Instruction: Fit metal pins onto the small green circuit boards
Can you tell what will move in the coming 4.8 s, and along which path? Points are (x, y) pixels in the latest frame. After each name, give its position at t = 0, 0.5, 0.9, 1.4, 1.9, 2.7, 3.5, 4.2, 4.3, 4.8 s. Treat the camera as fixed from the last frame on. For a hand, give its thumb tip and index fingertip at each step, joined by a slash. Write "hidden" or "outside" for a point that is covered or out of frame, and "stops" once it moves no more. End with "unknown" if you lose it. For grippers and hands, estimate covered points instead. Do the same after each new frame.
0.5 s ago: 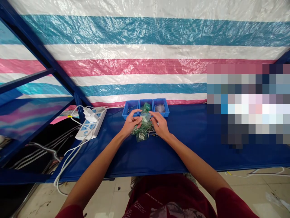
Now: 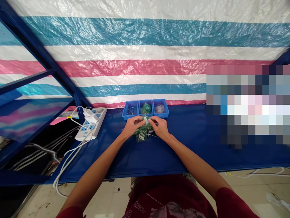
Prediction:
left hand: (146, 122)/(144, 121) (144, 119)/(144, 121) (144, 119)/(140, 126) (145, 121)/(143, 121) (142, 118)/(144, 119) (142, 117)/(142, 121) (144, 119)/(143, 119) (145, 120)/(143, 123) (144, 119)/(142, 122) (144, 120)/(142, 119)

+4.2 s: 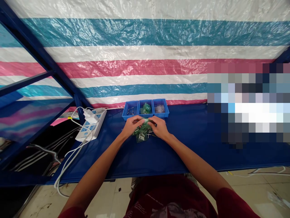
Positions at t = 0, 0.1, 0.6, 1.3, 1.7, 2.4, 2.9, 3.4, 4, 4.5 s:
small green circuit board in clear bag: (146, 121) (146, 121) (146, 120) (145, 118) (147, 119) (146, 117) (146, 118) (146, 118) (146, 119) (147, 115)
left hand: (145, 120)/(143, 123) (144, 119)/(142, 122) (144, 120)/(143, 119) (137, 116)/(144, 117) (145, 119)/(143, 116) (145, 120)/(143, 116) (145, 121)/(145, 118) (144, 119)/(143, 113) (143, 118)/(143, 117) (144, 118)/(141, 120)
right hand: (148, 122)/(146, 120) (150, 121)/(146, 117) (149, 120)/(148, 121) (150, 119)/(148, 119) (152, 119)/(147, 118) (152, 119)/(148, 115) (152, 118)/(149, 119) (152, 119)/(148, 116) (153, 119)/(147, 117) (154, 116)/(151, 114)

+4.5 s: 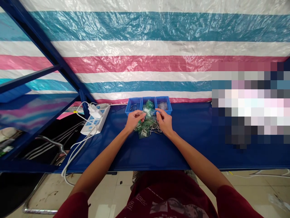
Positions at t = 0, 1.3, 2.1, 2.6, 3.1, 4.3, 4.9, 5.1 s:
left hand: (146, 114)/(144, 116) (142, 135)/(144, 116) (144, 134)/(143, 118) (146, 127)/(146, 117) (147, 126)/(147, 117) (148, 123)/(148, 115) (141, 132)/(139, 122) (138, 131)/(139, 124)
right hand: (157, 113)/(154, 111) (155, 127)/(158, 126) (151, 129)/(157, 117) (151, 127)/(155, 116) stops

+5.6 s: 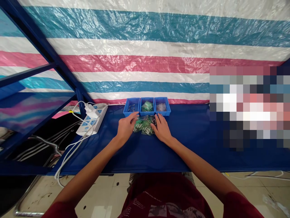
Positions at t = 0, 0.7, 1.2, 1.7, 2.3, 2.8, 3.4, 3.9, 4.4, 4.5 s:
left hand: (137, 118)/(139, 113) (144, 114)/(143, 110) (147, 117)/(147, 115) (144, 115)/(144, 117) (146, 117)/(146, 117) (147, 119)/(147, 111) (140, 115)/(142, 114) (141, 115)/(142, 115) stops
right hand: (151, 123)/(154, 115) (154, 115)/(150, 113) (151, 117)/(149, 117) (150, 117)/(149, 119) (150, 118)/(149, 120) (150, 116)/(149, 114) (155, 113)/(155, 115) (156, 118)/(156, 120) (153, 122)/(154, 124) (153, 120)/(154, 122)

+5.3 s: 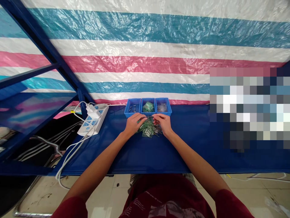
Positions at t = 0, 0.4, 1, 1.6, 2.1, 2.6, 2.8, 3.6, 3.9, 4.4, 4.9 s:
metal pin: (150, 117) (149, 116) (148, 117) (145, 115) (147, 117) (135, 109) hidden hidden hidden hidden hidden
metal pin: hidden hidden hidden hidden hidden hidden hidden hidden hidden (156, 121) (150, 117)
left hand: (146, 118)/(146, 118) (146, 119)/(146, 119) (145, 118)/(145, 118) (143, 115)/(143, 115) (144, 117)/(144, 118) (133, 108)/(134, 115) (131, 106)/(134, 107) (143, 116)/(145, 117) (144, 117)/(146, 117) (144, 117)/(146, 117) (147, 117)/(147, 117)
right hand: (153, 115)/(152, 117) (152, 116)/(150, 117) (151, 117)/(151, 120) (148, 116)/(147, 116) (150, 117)/(149, 121) (154, 114)/(151, 118) (153, 115)/(150, 119) (153, 127)/(155, 128) (152, 127)/(155, 128) (157, 122)/(156, 124) (154, 116)/(154, 120)

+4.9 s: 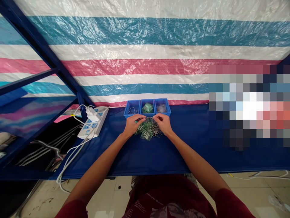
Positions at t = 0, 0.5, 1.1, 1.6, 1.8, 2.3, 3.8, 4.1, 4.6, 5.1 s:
metal pin: (149, 118) (148, 118) (148, 117) (146, 118) (147, 118) (149, 115) (148, 118) (143, 117) (135, 111) hidden
left hand: (146, 119)/(147, 118) (146, 119)/(145, 120) (145, 118)/(146, 116) (144, 118)/(143, 119) (144, 118)/(144, 119) (144, 117)/(144, 117) (145, 119)/(145, 118) (140, 113)/(138, 120) (134, 109)/(135, 111) (140, 115)/(138, 122)
right hand: (153, 117)/(154, 121) (152, 117)/(152, 120) (151, 117)/(151, 120) (149, 119)/(149, 121) (150, 119)/(150, 121) (152, 117)/(151, 116) (151, 118)/(150, 121) (154, 116)/(150, 120) (154, 116)/(152, 120) (152, 128)/(154, 128)

